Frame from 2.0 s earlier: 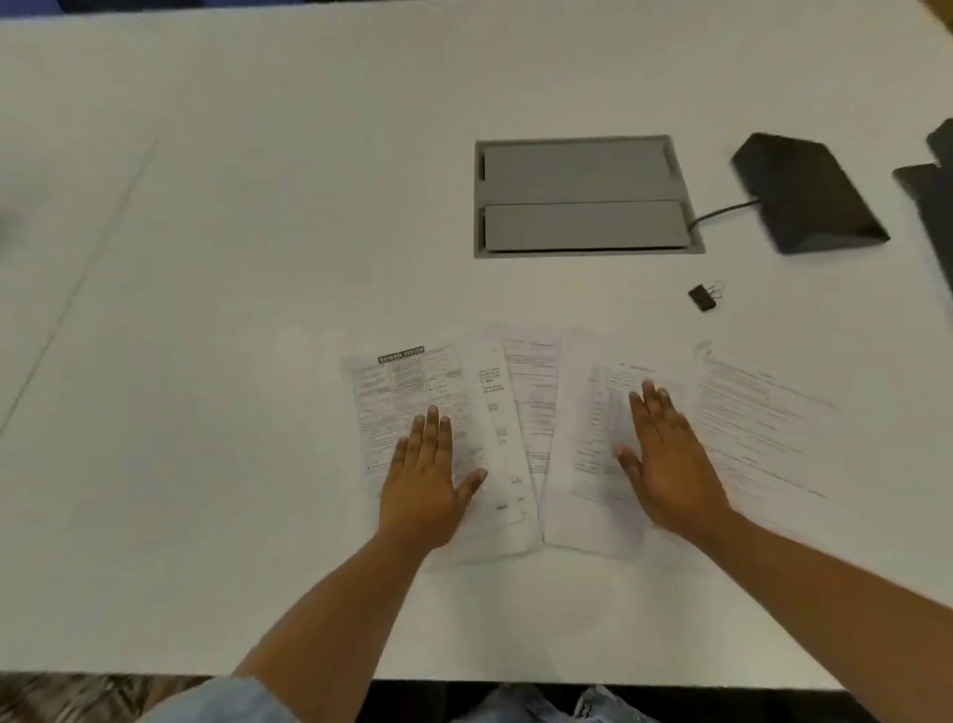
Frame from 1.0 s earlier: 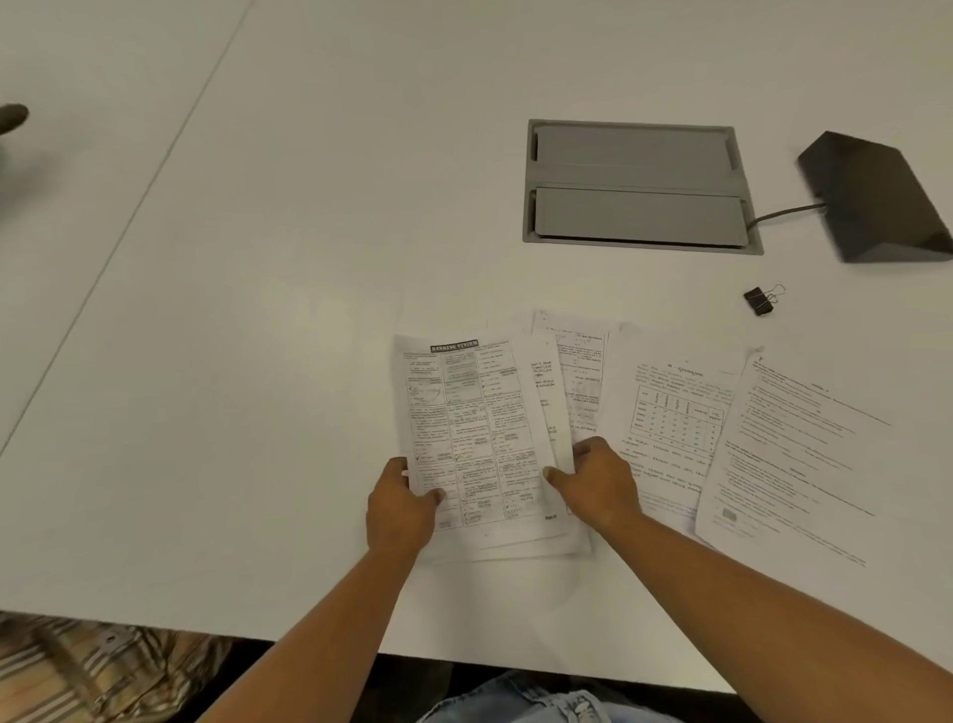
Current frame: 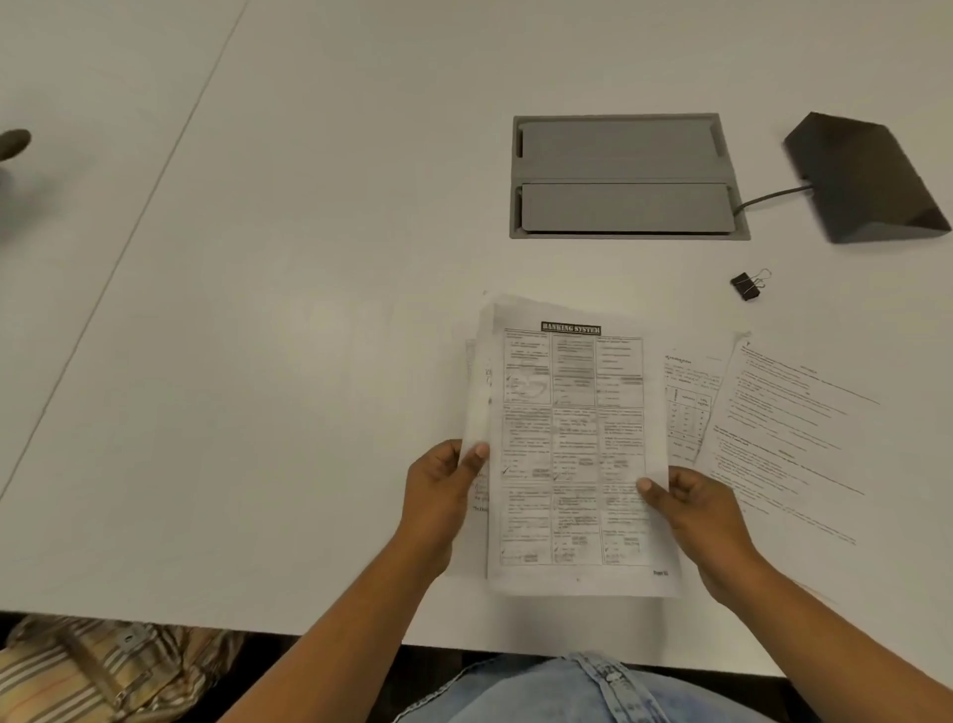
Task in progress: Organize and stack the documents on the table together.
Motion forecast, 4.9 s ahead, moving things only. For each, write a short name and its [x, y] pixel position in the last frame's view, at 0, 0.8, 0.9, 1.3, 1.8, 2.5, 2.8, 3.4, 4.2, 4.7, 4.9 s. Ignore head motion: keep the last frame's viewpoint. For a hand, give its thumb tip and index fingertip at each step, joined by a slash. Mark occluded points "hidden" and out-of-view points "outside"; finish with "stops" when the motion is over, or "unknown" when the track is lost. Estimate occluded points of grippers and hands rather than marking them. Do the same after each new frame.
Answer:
"Banking System" printed sheets: [575, 450] [652, 433] [651, 447] [657, 452] [604, 436] [548, 439] [512, 441] [484, 456] [489, 406] [494, 356] [459, 338]
white exam question sheets: [789, 455] [789, 455] [789, 455] [789, 455] [778, 456] [712, 451] [665, 442] [673, 439] [653, 408] [606, 409] [570, 404]
left hand: [488, 448]/[494, 455] [556, 426]/[572, 428] [557, 425]/[580, 425] [574, 435]/[579, 420] [525, 426]/[541, 422] [478, 432]/[494, 428] [442, 437]/[458, 430] [417, 459]/[425, 445] [482, 424]/[498, 417] [510, 412]/[523, 402] [478, 415]/[495, 408]
right hand: [636, 480]/[633, 469] [729, 451]/[707, 435] [713, 455]/[694, 448] [727, 446]/[713, 437] [820, 505]/[870, 508] [763, 493]/[772, 511] [704, 498]/[748, 502] [732, 488]/[735, 494] [753, 469]/[737, 443] [693, 447]/[684, 415] [695, 437]/[677, 428]

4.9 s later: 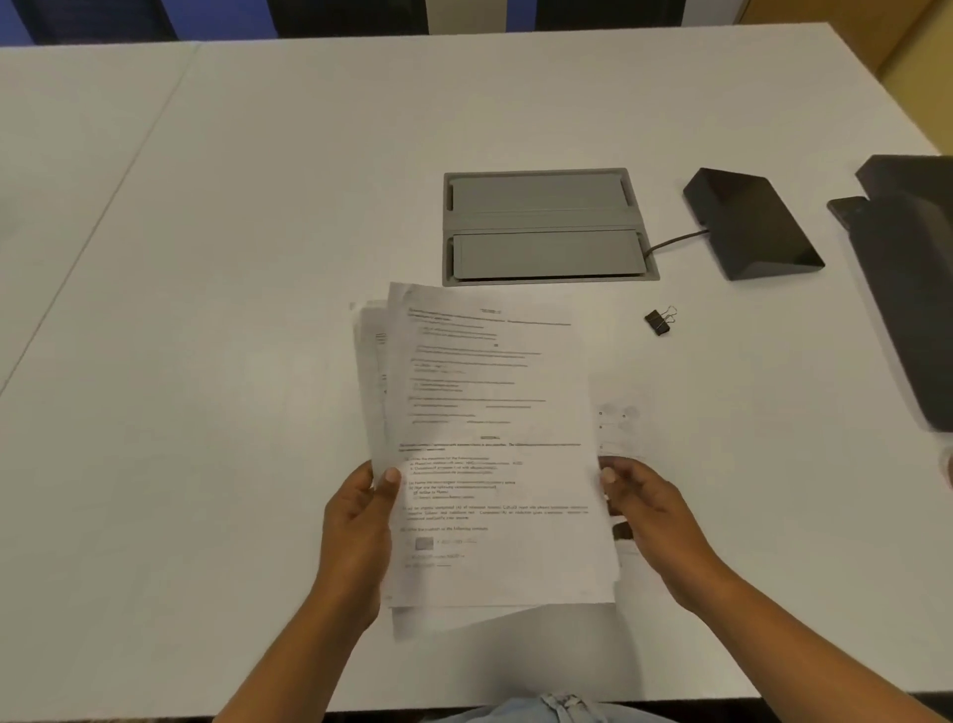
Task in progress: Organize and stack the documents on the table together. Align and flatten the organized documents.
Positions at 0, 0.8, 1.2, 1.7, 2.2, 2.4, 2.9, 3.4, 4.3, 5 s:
"Banking System" printed sheets: [372, 395] [261, 442] [259, 440] [282, 429] hidden hidden hidden hidden hidden hidden
white exam question sheets: [494, 447] [381, 482] [379, 478] [395, 476] [404, 454] hidden hidden hidden hidden hidden
"mebooksfree.com" diagram sheets: [622, 425] [588, 467] [598, 469] [638, 451] [555, 456] [525, 456] [552, 382] [538, 428] [576, 490] [657, 483]
two-column math problem sheets: [501, 414] [501, 414] [501, 414] [501, 414] [501, 414] [501, 414] [501, 414] [501, 414] hidden [506, 442]
left hand: [396, 468]/[414, 459] [293, 515]/[311, 502] [293, 512]/[309, 498] [310, 505]/[325, 492] [393, 484]/[412, 474] [424, 467]/[454, 469] [493, 400]/[477, 370] [498, 411]/[483, 388] [510, 478]/[505, 467] [493, 497]/[448, 478]
right hand: [601, 473]/[587, 464] [600, 516]/[645, 506] [639, 507]/[646, 517] [686, 498]/[685, 489] [615, 485]/[607, 459] [576, 480]/[562, 464] [584, 426]/[590, 387] [575, 441]/[584, 399] [627, 514]/[617, 495] [698, 521]/[689, 500]

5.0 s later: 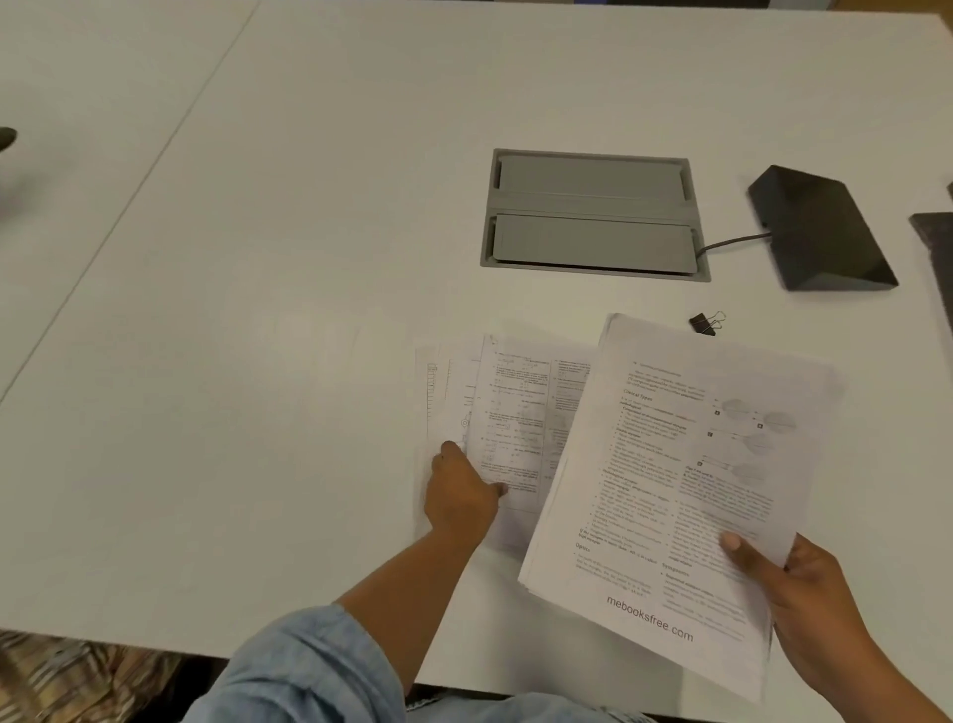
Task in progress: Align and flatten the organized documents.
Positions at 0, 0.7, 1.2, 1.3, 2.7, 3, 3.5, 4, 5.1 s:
"mebooksfree.com" diagram sheets: [685, 495] [703, 496] [716, 498] [727, 496] hidden hidden hidden hidden hidden
two-column math problem sheets: [529, 432] [542, 439] [538, 432] [524, 421] [615, 455] [617, 470] [671, 493] [681, 494] [687, 498]
grey two-column text sheet: hidden hidden hidden hidden hidden [534, 423] [534, 423] [527, 442] [529, 439]
left hand: [509, 486]/[466, 461] [501, 465]/[501, 465] [487, 451]/[488, 439] [462, 439]/[471, 433] [545, 457]/[541, 428] [549, 455]/[555, 440] [509, 491]/[468, 480] [516, 501]/[468, 476] [503, 497]/[465, 478]
right hand: [725, 541]/[718, 517] [750, 548]/[743, 518] [763, 548]/[755, 521] [774, 548]/[762, 519] [715, 471]/[678, 470] [700, 501]/[671, 475] [745, 536]/[727, 508] [755, 539]/[736, 509] [759, 545]/[742, 516]

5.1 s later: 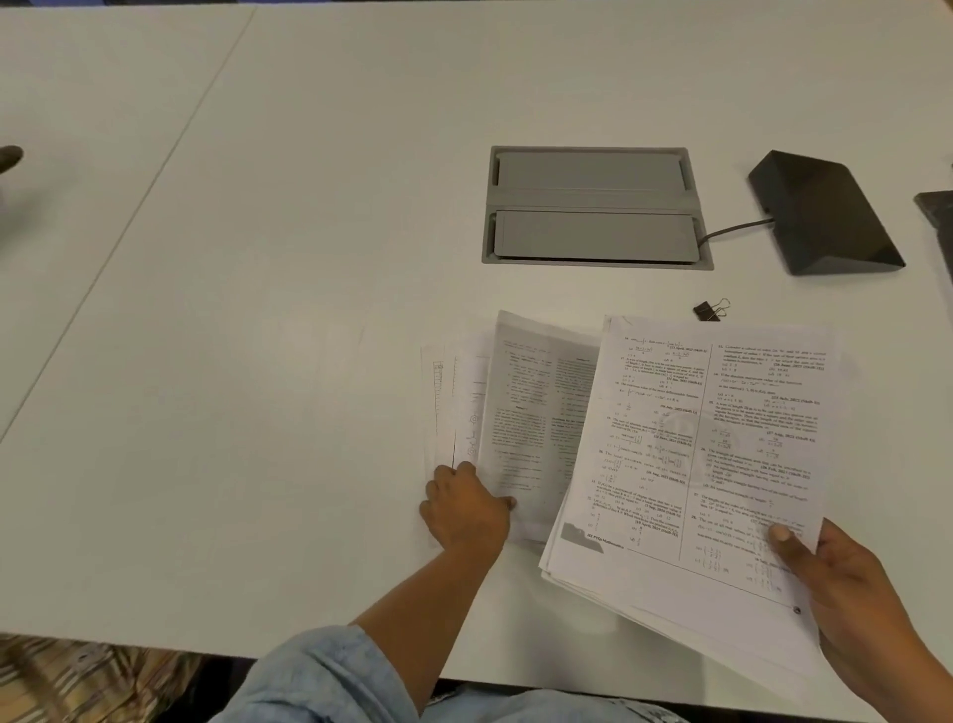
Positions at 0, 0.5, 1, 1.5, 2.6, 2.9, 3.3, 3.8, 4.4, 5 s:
two-column math problem sheets: [697, 484] [681, 486] [692, 485] [689, 483] [640, 456] [687, 384] hidden hidden hidden hidden
grey two-column text sheet: [536, 429] [523, 439] [539, 439] [597, 547] stops
chemistry diagram sheets: hidden hidden [479, 404] [512, 428] [378, 393] [531, 404] [575, 434] [618, 375] [609, 415] [603, 465]
left hand: [513, 490]/[474, 473] [511, 497]/[469, 470] [490, 473]/[487, 465] [484, 472]/[495, 478] [293, 412]/[314, 419] [432, 437]/[428, 431] [483, 412]/[470, 419] [567, 401]/[536, 355] [554, 397]/[550, 372] [528, 441]/[539, 450]
right hand: [771, 529]/[754, 500] [758, 525]/[742, 498] [768, 531]/[751, 503] [762, 525]/[745, 497] [709, 487]/[694, 462] [671, 464]/[654, 441] [683, 459]/[654, 435] [690, 420]/[682, 382] [666, 442]/[668, 411] [668, 490]/[648, 465]

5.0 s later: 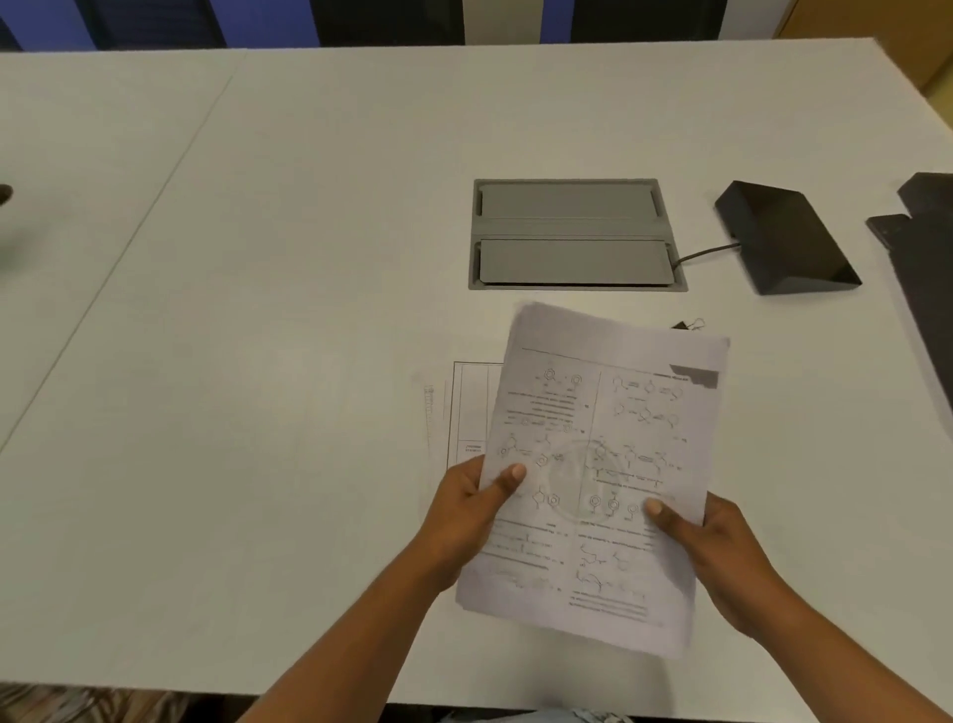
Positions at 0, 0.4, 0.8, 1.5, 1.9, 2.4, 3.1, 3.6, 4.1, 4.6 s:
grey two-column text sheet: [590, 560] [590, 560] [590, 560] [590, 560] [590, 560] [590, 560] [590, 560] [590, 560] [653, 494] [659, 495]
chemistry diagram sheets: [593, 480] [650, 493] [675, 501] [661, 498] [655, 494] [632, 488] hidden hidden hidden hidden
white sheets with handwritten table: [430, 420] [430, 420] [426, 420] [456, 385] [423, 440] [382, 414] [588, 444] [589, 458] [445, 452] [453, 467]
black-bordered form sheet: [472, 417] [472, 417] [483, 441] [502, 437] [578, 400] stops
left hand: [520, 460]/[532, 468] [475, 485]/[414, 481] [476, 488]/[425, 481] [438, 446]/[449, 453] [383, 438]/[383, 432] [290, 433]/[316, 447] [481, 432]/[480, 425] [504, 456]/[506, 449] [384, 469]/[385, 473] [386, 490]/[394, 492]
right hand: [654, 502]/[636, 479] [698, 520]/[684, 504] [723, 531]/[707, 515] [710, 523]/[697, 511] [708, 519]/[692, 507] [679, 502]/[668, 489] [639, 476]/[624, 467] [672, 455]/[631, 440] [650, 546]/[652, 528] [661, 524]/[730, 531]

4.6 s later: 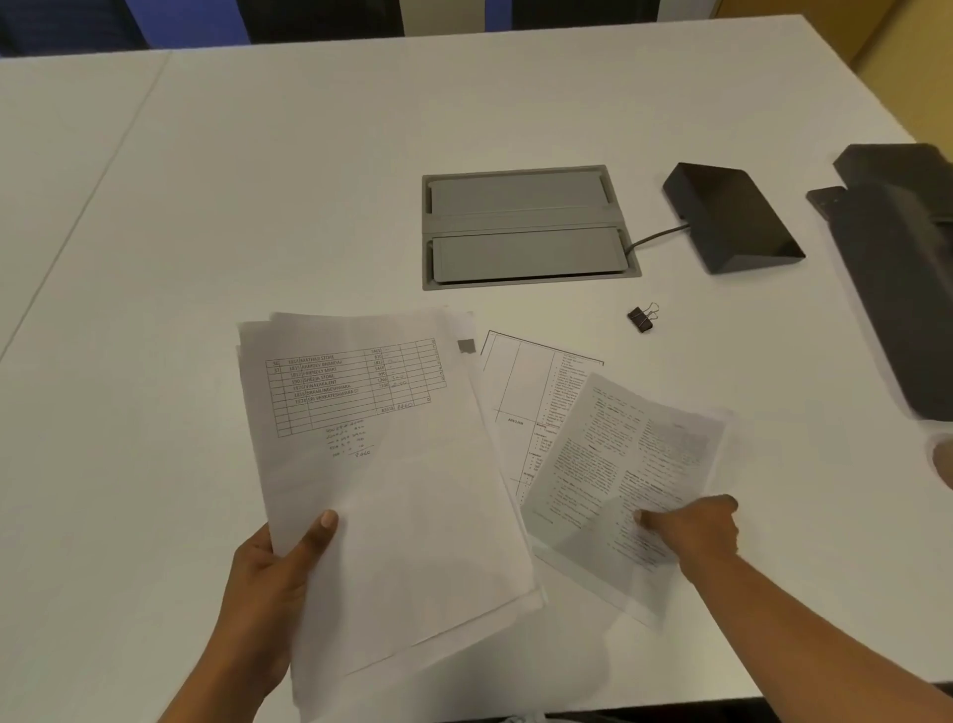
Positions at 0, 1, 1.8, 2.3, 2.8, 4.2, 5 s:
grey two-column text sheet: [622, 484] [521, 410] [554, 513] [592, 482] [577, 480] [603, 416] [509, 422]
white sheets with handwritten table: [384, 495] [273, 509] [283, 501] [349, 492] [360, 508] [385, 486] hidden
black-bordered form sheet: [533, 400] [533, 400] [520, 390] [517, 434] [508, 440] [494, 398] [380, 374]
left hand: [333, 517]/[344, 517] [222, 539]/[229, 542] [232, 527]/[239, 528] [315, 510]/[318, 517] [321, 541]/[329, 528] [345, 494]/[351, 499] [442, 444]/[438, 420]
right hand: [628, 513]/[694, 512] [563, 431]/[560, 433] [606, 486]/[606, 495] [629, 475]/[656, 483] [584, 495]/[656, 479] [651, 427]/[634, 403] [563, 429]/[555, 405]

